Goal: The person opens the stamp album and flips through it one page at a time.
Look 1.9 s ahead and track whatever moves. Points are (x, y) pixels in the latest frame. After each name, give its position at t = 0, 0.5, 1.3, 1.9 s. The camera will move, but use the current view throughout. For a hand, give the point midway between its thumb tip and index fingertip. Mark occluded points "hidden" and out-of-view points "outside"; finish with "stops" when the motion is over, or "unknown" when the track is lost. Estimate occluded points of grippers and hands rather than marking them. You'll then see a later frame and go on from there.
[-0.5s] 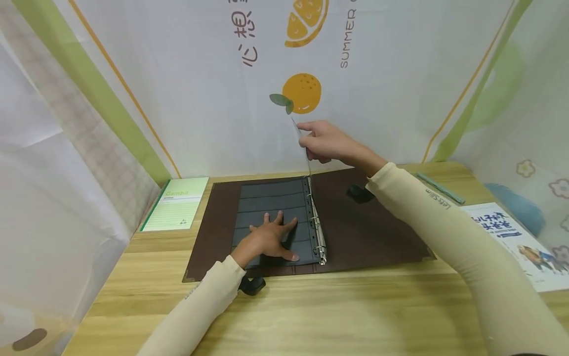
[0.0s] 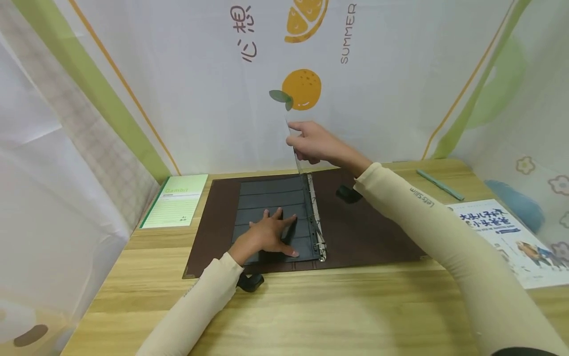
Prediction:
black plastic stamp album page: (302, 178) (301, 189) (280, 201) (275, 218)
left hand: (296, 232) (291, 154) (248, 185) (238, 231)
right hand: (286, 131) (282, 133) (349, 171) (365, 199)

